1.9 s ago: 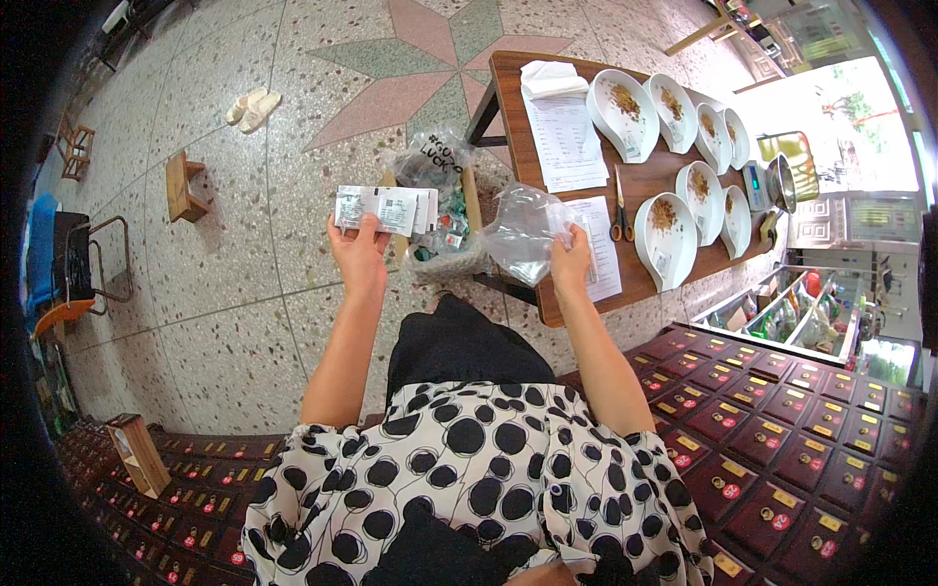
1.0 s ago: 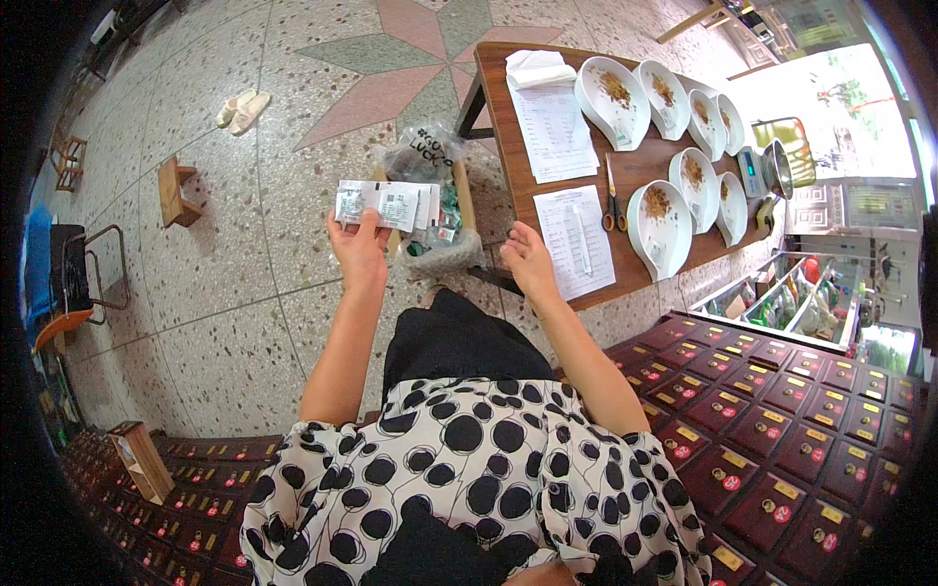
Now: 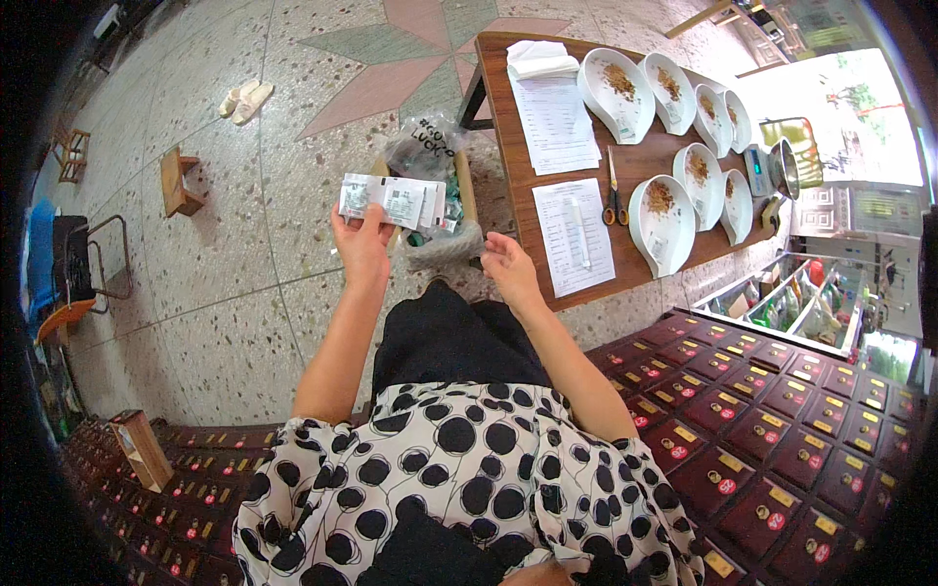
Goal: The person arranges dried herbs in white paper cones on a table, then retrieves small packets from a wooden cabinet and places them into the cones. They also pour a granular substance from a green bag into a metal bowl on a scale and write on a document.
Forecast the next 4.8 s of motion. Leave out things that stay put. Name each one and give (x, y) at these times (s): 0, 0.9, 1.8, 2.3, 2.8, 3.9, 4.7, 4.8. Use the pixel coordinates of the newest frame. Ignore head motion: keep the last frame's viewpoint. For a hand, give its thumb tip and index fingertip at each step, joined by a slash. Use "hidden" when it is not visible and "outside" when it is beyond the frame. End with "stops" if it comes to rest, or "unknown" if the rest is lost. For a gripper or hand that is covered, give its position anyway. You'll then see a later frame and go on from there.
stack of white sachets: (393, 201) (267, 243) (267, 329) (281, 309) (307, 254) (580, 337) (595, 219) (597, 217)
clear plastic bag: hidden hidden (341, 235) (344, 217) (414, 186) hidden hidden hidden
left hand: (375, 205)/(352, 195) (255, 250)/(240, 252) (258, 331)/(249, 335) (272, 311)/(264, 312) (295, 256)/(287, 249) (566, 365)/(568, 325) (609, 215)/(604, 192) (609, 210)/(603, 189)
right hand: (484, 257)/(489, 238) (412, 294)/(418, 284) (363, 264)/(363, 255) (365, 256)/(367, 240) (392, 264)/(405, 247) (581, 359)/(610, 326) (629, 292)/(637, 270) (629, 289)/(634, 266)

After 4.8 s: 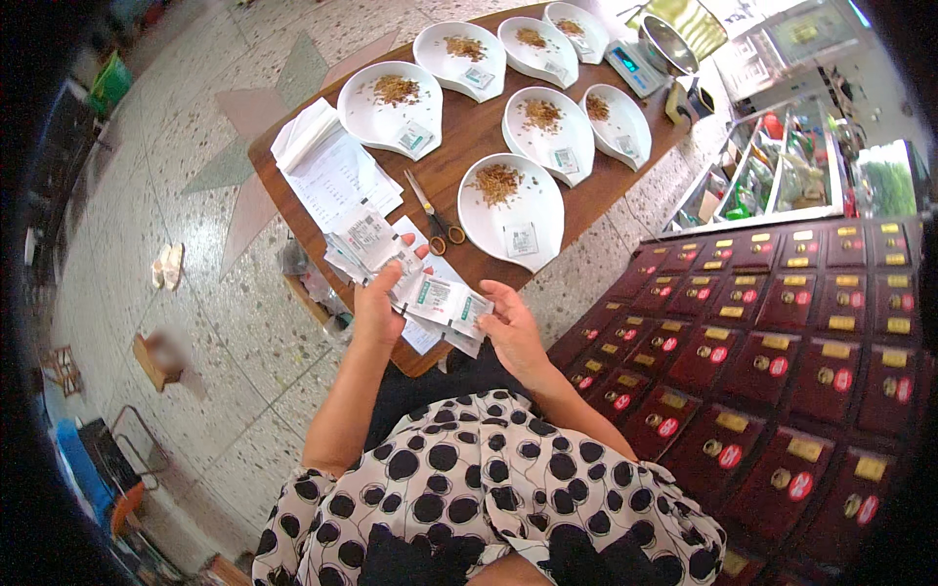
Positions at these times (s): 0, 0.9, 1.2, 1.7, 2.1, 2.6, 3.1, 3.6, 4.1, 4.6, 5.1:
stack of white sachets: (399, 272) (423, 234) (438, 216) (449, 190) (449, 192) (456, 162) (425, 151) (414, 137) (447, 149) (459, 148) (470, 163)
small white sachet: hidden hidden (482, 255) (563, 139) stops
small white sachet: hidden hidden hidden hidden (509, 227) (625, 136) stops
small white sachet: hidden hidden hidden hidden hidden hidden (531, 156) (582, 40) stops
left hand: (397, 264)/(394, 237) (425, 219)/(419, 205) (433, 213)/(426, 202) (436, 174)/(435, 158) (411, 191)/(421, 174) (445, 149)/(453, 133) (432, 143)/(436, 132) (430, 134)/(414, 133) (467, 150)/(446, 145) (478, 181)/(456, 162) (490, 190)/(479, 176)
right hand: (479, 320)/(481, 288) (514, 233)/(508, 218) (514, 244)/(514, 237) (550, 174)/(547, 152) (544, 214)/(547, 208) (626, 131)/(632, 121) (555, 149)/(554, 142) (560, 54)/(566, 41) (483, 159)/(476, 142) (513, 152)/(516, 117) (506, 177)/(507, 159)

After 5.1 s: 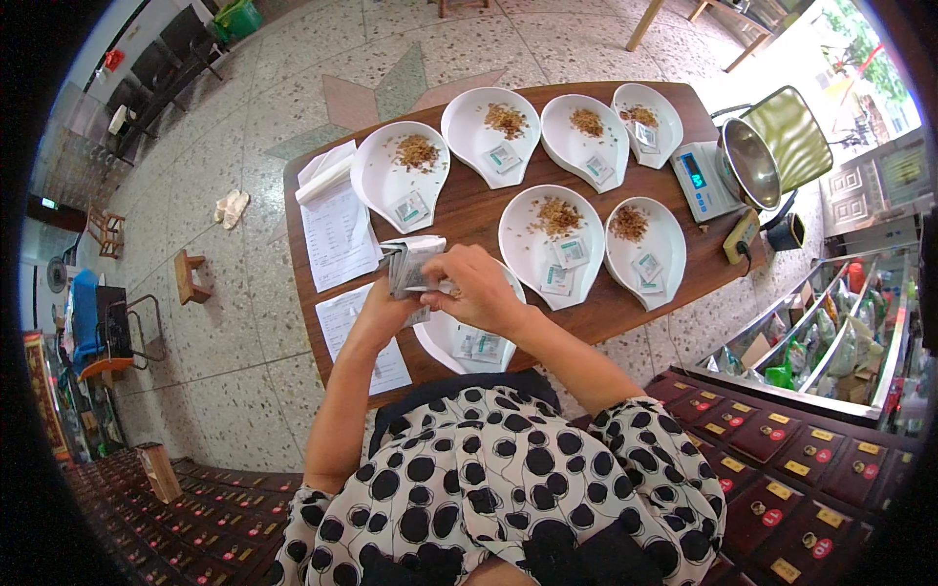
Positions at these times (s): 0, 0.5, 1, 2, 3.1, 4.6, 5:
stack of white sachets: (412, 265) (396, 290) (420, 275) (392, 279) (305, 286) (339, 380) (350, 393)
small white sachet: hidden (527, 210) (592, 158) stops
left hand: (432, 295)/(431, 276) (415, 307)/(415, 286) (440, 302)/(439, 275) (368, 263)/(408, 263) (293, 282)/(317, 268) (347, 394)/(354, 376) (352, 410)/(339, 392)
right hand: (437, 292)/(435, 277) (541, 196)/(541, 199) (483, 218)/(479, 194) (495, 158)/(504, 136) (391, 222)/(393, 191) (351, 377)/(354, 352) (355, 402)/(352, 384)

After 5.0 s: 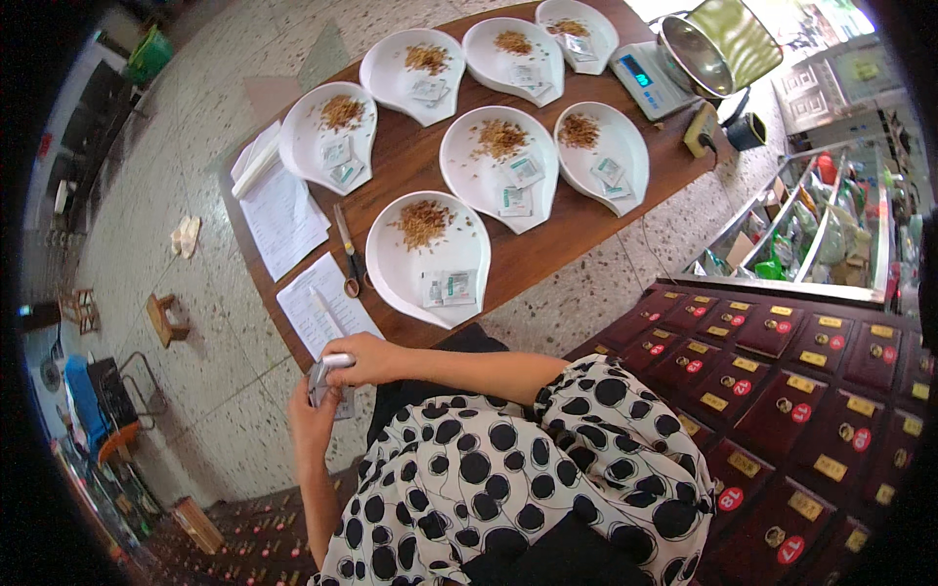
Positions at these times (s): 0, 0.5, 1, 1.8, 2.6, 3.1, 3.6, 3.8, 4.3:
stack of white sachets: (328, 378) (339, 399) (363, 382) (357, 384) (330, 411) (302, 463) (274, 501) (253, 505) (208, 512)
white pen: (325, 311) (325, 311) (318, 328) (338, 327) (337, 327) hidden hidden hidden hidden
left hand: (336, 395)/(319, 380) (336, 410)/(327, 399) (349, 386)/(346, 376) (341, 388)/(339, 373) (330, 423)/(324, 417) (300, 466)/(301, 463) (273, 505)/(273, 500) (254, 508)/(254, 506) (209, 516)/(209, 514)
right hand: (334, 386)/(328, 368) (350, 348)/(345, 329) (330, 296)/(326, 293) (334, 332)/(335, 326) (352, 305)/(336, 304) (279, 424)/(269, 425) (208, 430)/(208, 429) (188, 445)/(188, 446) (180, 411)/(182, 409)

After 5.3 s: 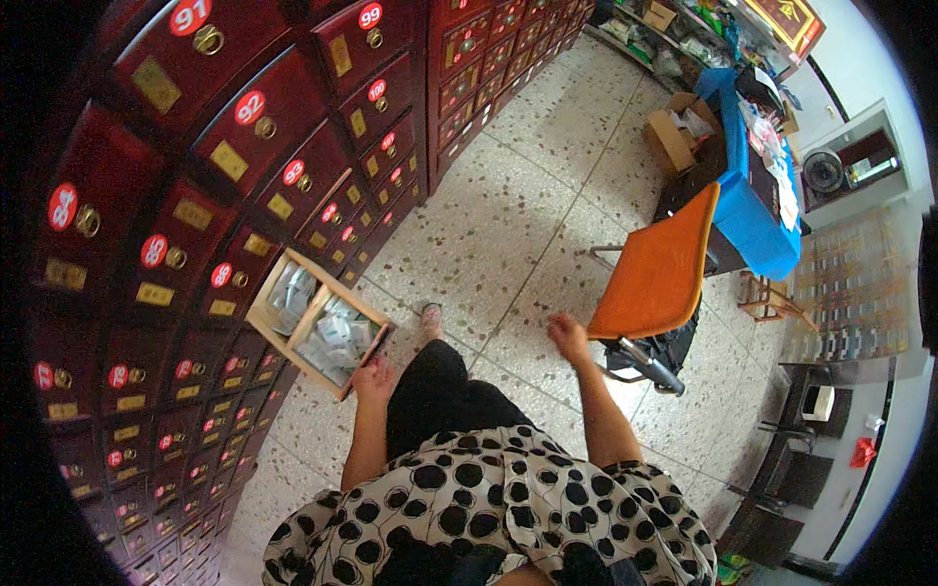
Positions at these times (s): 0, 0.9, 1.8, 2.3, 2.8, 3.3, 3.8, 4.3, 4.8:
wooden drawer of sachets: (321, 322) (289, 307) hidden hidden hidden hidden hidden hidden hidden
wooden drawer of green bags: hidden hidden (491, 84) (500, 100) (513, 106) (513, 106) (513, 106) (513, 106) hidden
green and white herb bag: hidden hidden hidden (487, 115) (487, 115) (513, 132) (531, 106) (487, 154) (394, 349)
left hand: (374, 361)/(369, 352) (297, 299)/(303, 292) (516, 228)/(499, 221) (506, 223)/(493, 220) (498, 215)/(487, 217) (507, 216)/(497, 217) (509, 222)/(499, 224) (448, 209)/(453, 209) (370, 370)/(372, 338)
right hand: (551, 328)/(551, 321) (533, 253)/(533, 251) (493, 94)/(484, 102) (526, 127)/(516, 134) (559, 131)/(561, 132) (510, 117)/(510, 114) (545, 105)/(546, 101) (500, 134)/(502, 129) (361, 339)/(345, 340)

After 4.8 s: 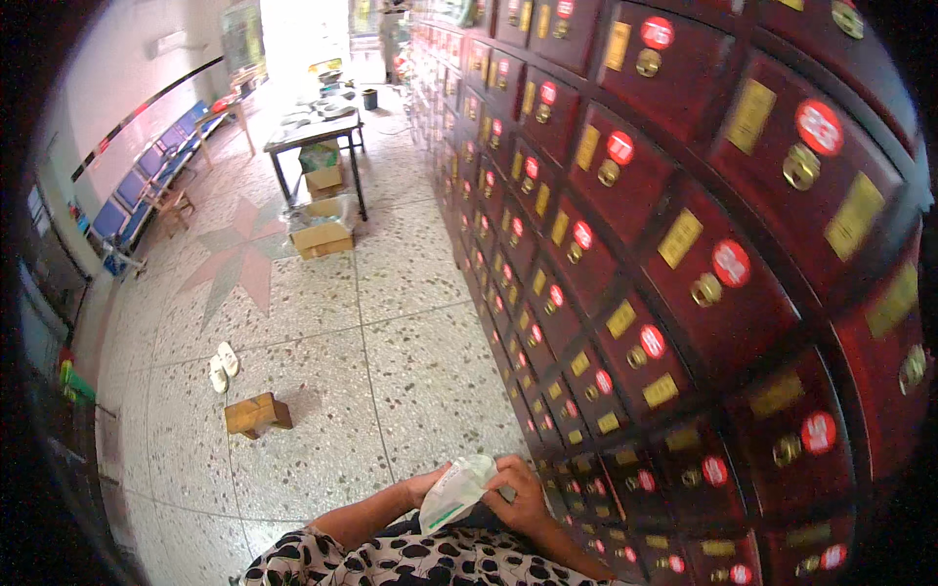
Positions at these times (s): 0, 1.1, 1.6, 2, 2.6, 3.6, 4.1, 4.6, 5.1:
green and white herb bag: (457, 492) (372, 224) (367, 169) (367, 142) (369, 105) (357, 77) (350, 79) (344, 82) (341, 75)
left hand: (457, 462)/(479, 478) (371, 226)/(385, 231) (363, 177)/(376, 180) (363, 145)/(374, 148) (366, 109)/(376, 111) (352, 79)/(354, 82) (346, 80)/(346, 84) (342, 80)/(340, 85) (342, 72)/(336, 75)
right hand: (481, 493)/(489, 483) (384, 174)/(386, 168) (375, 127)/(376, 120) (373, 111)/(374, 105) (375, 81)/(372, 75) (360, 59)/(357, 59) (357, 62)/(355, 61) (348, 67)/(346, 66) (340, 68)/(341, 68)

